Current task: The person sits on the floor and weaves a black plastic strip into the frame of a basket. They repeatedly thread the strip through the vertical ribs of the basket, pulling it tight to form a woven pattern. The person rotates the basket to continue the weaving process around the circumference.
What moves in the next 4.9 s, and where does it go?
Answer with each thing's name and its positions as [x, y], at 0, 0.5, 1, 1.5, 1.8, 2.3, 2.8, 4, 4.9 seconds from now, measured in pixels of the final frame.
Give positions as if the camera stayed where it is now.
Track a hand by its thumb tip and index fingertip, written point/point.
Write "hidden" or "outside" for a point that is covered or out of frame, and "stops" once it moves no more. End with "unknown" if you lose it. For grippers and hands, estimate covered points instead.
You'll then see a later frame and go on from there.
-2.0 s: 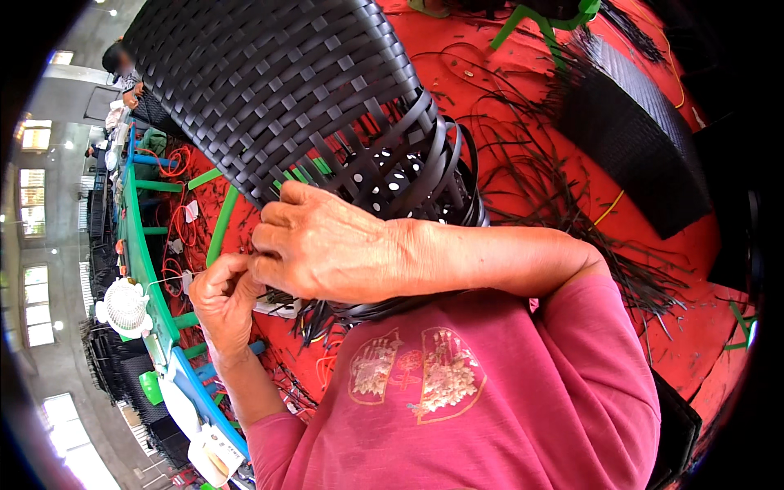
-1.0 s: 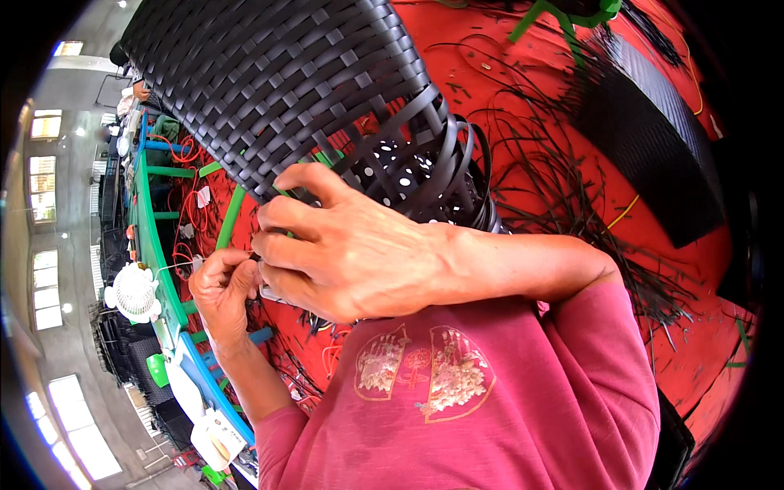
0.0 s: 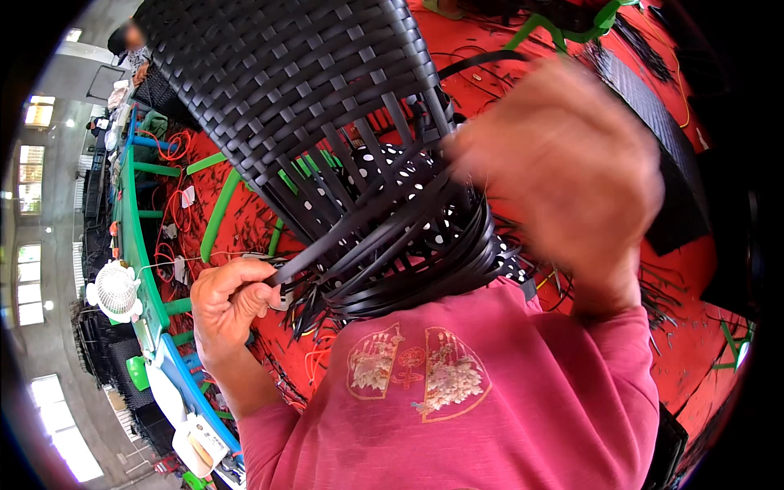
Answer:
black plastic strip: [349, 224] [384, 228] [394, 219] [415, 210] [426, 235] [415, 229] [402, 222] [402, 217] [490, 174]
left hand: [278, 290]/[271, 275] [370, 275]/[359, 267] [341, 250]/[331, 243] [356, 242]/[346, 235] [396, 251]/[382, 237] [381, 247]/[363, 230] [358, 242]/[342, 231] [357, 235]/[345, 224] [422, 134]/[418, 104]
right hand: [490, 150]/[483, 116] [396, 300]/[371, 259] [464, 225]/[463, 189] [490, 217]/[490, 181] [487, 237]/[478, 211] [477, 228]/[475, 201] [470, 226]/[467, 192] [467, 220]/[463, 190] [571, 181]/[549, 146]

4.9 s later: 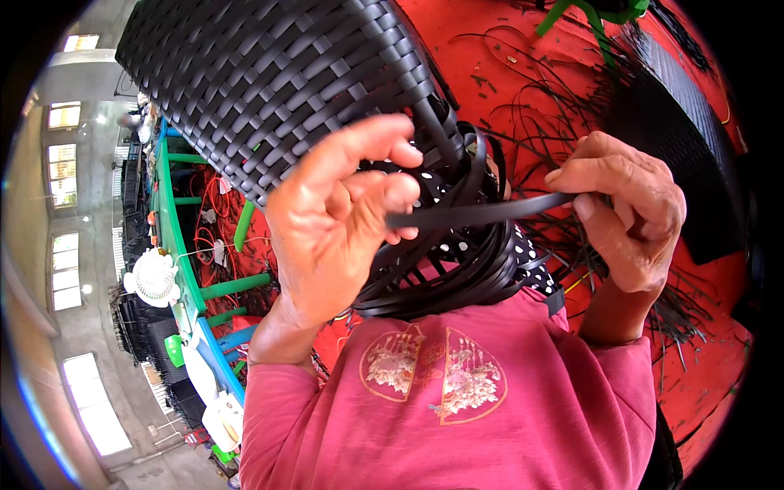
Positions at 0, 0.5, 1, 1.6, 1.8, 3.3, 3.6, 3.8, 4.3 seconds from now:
black woven basket: [294, 100] [294, 100] [294, 108] [287, 116] [287, 116] [298, 137] [243, 188] [243, 187] [249, 148]
black plastic strip: [478, 214] [450, 200] [464, 121] [409, 182] [408, 227] [339, 194] [316, 260] [305, 265] [308, 206]
left hand: [388, 179]/[397, 131] [421, 194]/[415, 194] [405, 143]/[400, 112] [386, 218]/[379, 204] [382, 250]/[367, 224] [330, 203]/[327, 187] [307, 270]/[293, 254] [289, 269]/[263, 249] [302, 218]/[285, 202]
right hand: [585, 216]/[560, 171] [489, 221]/[485, 186] [505, 131]/[502, 119] [445, 159]/[429, 124] [427, 222]/[423, 183] [361, 184]/[345, 185] [321, 239]/[298, 231] [322, 240]/[298, 232] [331, 208]/[311, 209]

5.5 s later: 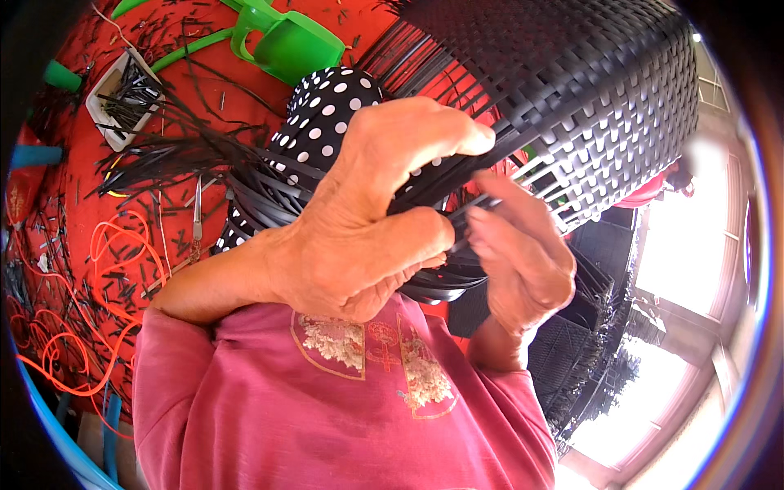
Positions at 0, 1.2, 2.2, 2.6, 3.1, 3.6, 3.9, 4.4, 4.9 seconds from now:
black woven basket: [557, 104] [571, 114] [551, 137] [548, 148] [539, 155] [542, 140] [560, 149] [533, 128] [560, 157]
black plastic strip: [463, 218] [488, 159] [303, 36] [445, 125] [251, 31] [482, 161] [504, 170] [526, 83] [509, 169]
left hand: [445, 259]/[433, 229] [480, 151]/[461, 140] outside [433, 129]/[441, 107] outside [416, 118]/[397, 94] [422, 115]/[388, 94] outside [474, 115]/[450, 82]
right hand: [472, 230]/[482, 210] [512, 191]/[514, 170] [590, 234]/[605, 226] [529, 239]/[554, 235] [489, 236]/[509, 234] [563, 222]/[568, 204] [568, 242]/[570, 239] [569, 220]/[570, 218] [553, 218]/[595, 206]

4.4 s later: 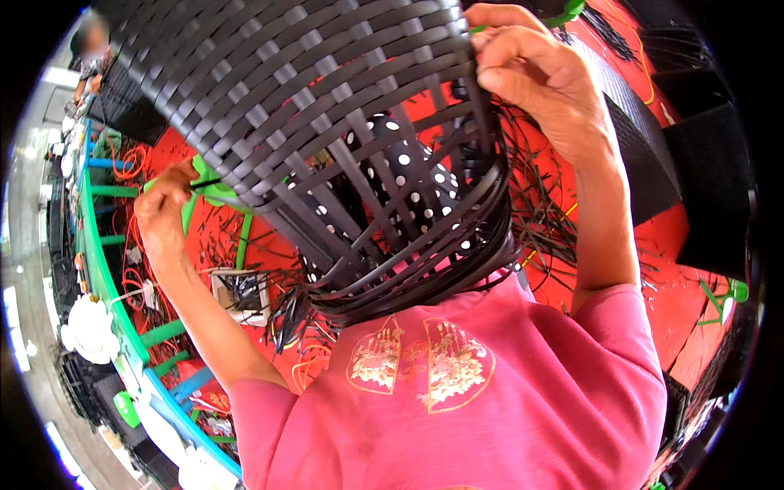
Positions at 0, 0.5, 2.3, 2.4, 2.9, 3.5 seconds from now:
black woven basket: [318, 104] [331, 103] [302, 90] [348, 81] [310, 86] [325, 38]
black plastic strip: [214, 183] [350, 157] [280, 170] [333, 150] [469, 94] [440, 89]
left hand: [189, 192]/[185, 200] [262, 201]/[258, 184] [246, 179]/[252, 174] [245, 185]/[214, 178] [417, 135]/[400, 121] [425, 106]/[421, 86]
right hand: [483, 77]/[486, 71] [469, 102]/[450, 37] [385, 94]/[389, 60] [507, 39]/[509, 17] [477, 111]/[477, 91] [465, 96]/[451, 88]

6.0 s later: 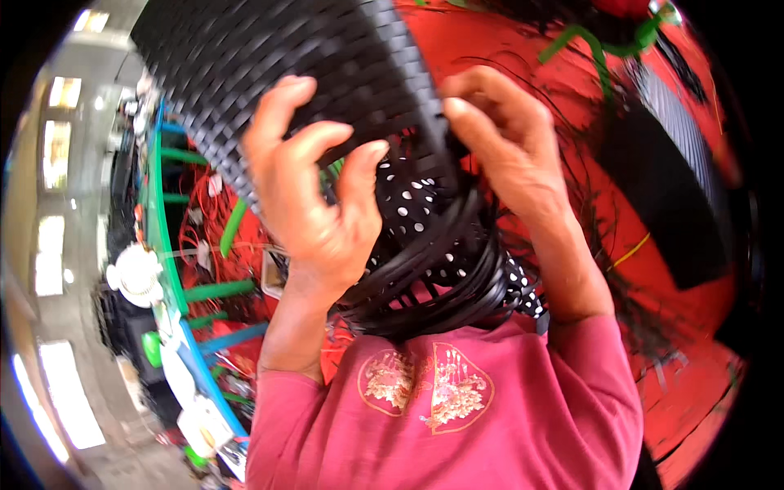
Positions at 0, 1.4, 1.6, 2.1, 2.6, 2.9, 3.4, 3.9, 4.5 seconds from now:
black woven basket: [312, 98] [348, 122] [365, 129] [349, 131] [340, 133] [337, 127] [320, 121] [337, 133] [326, 136]
black plastic strip: [441, 113] [297, 195] [369, 179] [366, 174] [355, 168] [311, 188] [317, 180] [255, 211] hidden
left hand: [366, 136]/[341, 132] [277, 183]/[283, 182] [280, 191]/[290, 194] [263, 193]/[275, 189] [275, 176]/[286, 177] [270, 176]/[292, 181] [277, 172]/[300, 178] [300, 212]/[230, 192] [355, 255]/[330, 245]
right hand: [446, 105]/[442, 106] [508, 104]/[512, 75] [532, 99]/[508, 90] [431, 138]/[491, 61] [398, 132]/[471, 1] [371, 159]/[310, 91] [342, 161]/[307, 92] [380, 106]/outside [530, 108]/[516, 86]

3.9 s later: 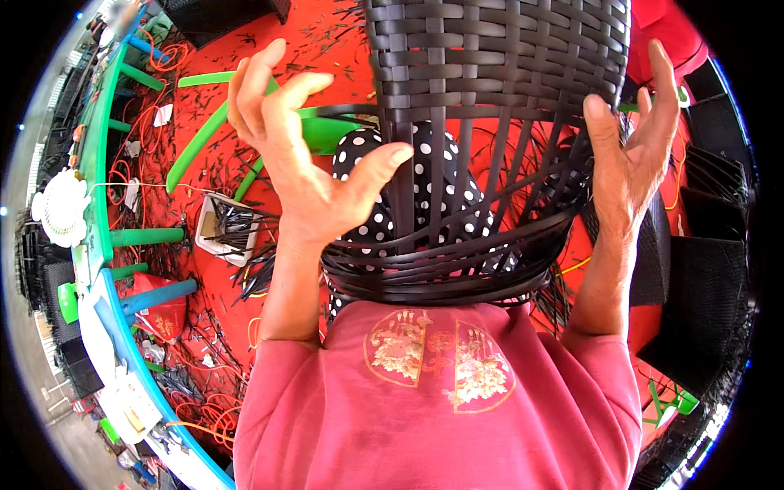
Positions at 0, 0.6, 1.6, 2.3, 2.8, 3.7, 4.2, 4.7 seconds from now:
black woven basket: [496, 73] [467, 68] [529, 47] [493, 57] [486, 56] [501, 39] [513, 55] [474, 73]
black plastic strip: [343, 110] hidden hidden [510, 130] [472, 139] [437, 144] [436, 136] [465, 115]
left hand: [405, 134]/[319, 69] [495, 204]/[492, 185] [562, 114]/[575, 109] [527, 166]/[529, 153] [525, 174]/[521, 157] [519, 177]/[501, 158] [539, 166]/[519, 155] [570, 169]/[547, 148]
right hand: [592, 90]/[652, 50] [624, 137]/[617, 118] [594, 130]/[593, 122] [565, 132]/[548, 126] [551, 158]/[521, 133] [547, 153]/[537, 147] [557, 132]/[544, 130] [558, 146]/[530, 131]

